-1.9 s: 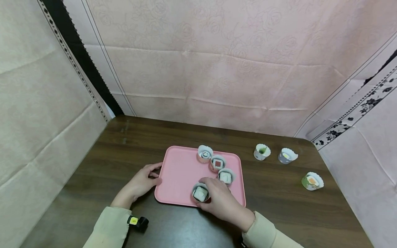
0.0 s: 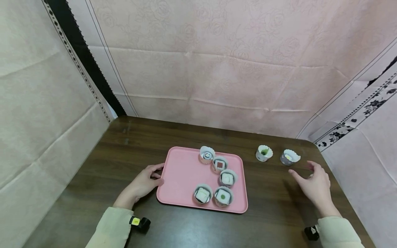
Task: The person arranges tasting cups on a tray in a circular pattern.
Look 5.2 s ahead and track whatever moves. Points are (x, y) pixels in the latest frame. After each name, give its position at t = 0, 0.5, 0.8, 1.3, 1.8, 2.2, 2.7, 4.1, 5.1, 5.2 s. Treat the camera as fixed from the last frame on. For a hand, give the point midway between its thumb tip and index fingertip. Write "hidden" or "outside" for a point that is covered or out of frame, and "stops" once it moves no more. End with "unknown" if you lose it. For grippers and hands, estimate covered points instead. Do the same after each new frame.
green paper cup with orange-centered sushi: (315, 183) (315, 183) (315, 182) (313, 182) (301, 172) (278, 166) (250, 166) (188, 182) (186, 186) (186, 186)
right hand: (299, 166) (312, 173) (313, 178) (313, 178) (299, 168) (274, 161) (245, 163) (184, 182) (182, 184) (182, 184)

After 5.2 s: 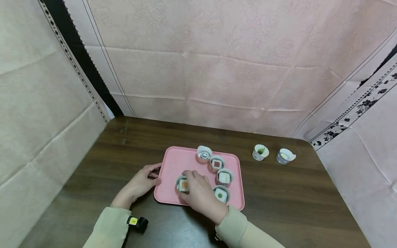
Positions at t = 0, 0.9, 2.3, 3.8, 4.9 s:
white paper cup with green-topped sushi: (260, 153) (260, 153) (260, 153) (257, 154) (235, 150)
right hand: (179, 184) (211, 166) (259, 153) (256, 153) (233, 150)

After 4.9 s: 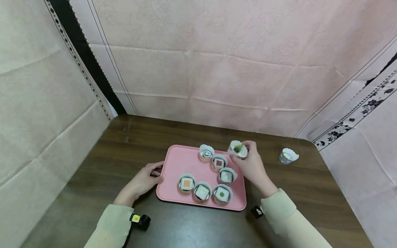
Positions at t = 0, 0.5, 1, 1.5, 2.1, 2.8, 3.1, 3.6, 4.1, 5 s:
white paper cup with green-topped sushi: (238, 149) (205, 157) (191, 161) (189, 166) (187, 167) stops
right hand: (235, 149) (202, 157) (189, 159) (187, 165) (186, 166) (193, 160) (213, 153) (251, 149) (276, 149) (290, 152)

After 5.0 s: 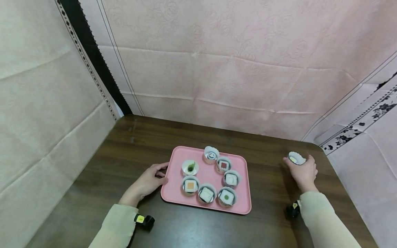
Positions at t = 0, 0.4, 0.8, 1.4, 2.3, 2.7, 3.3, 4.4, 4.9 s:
blue paper cup with yellow-centered sushi: (295, 159) (294, 159) (293, 161) (287, 158) (240, 146) (229, 146) (206, 150) (198, 154) (197, 155)
right hand: (297, 156) (293, 158) (293, 160) (289, 155) (239, 143) (226, 144) (203, 147) (196, 152) (194, 154)

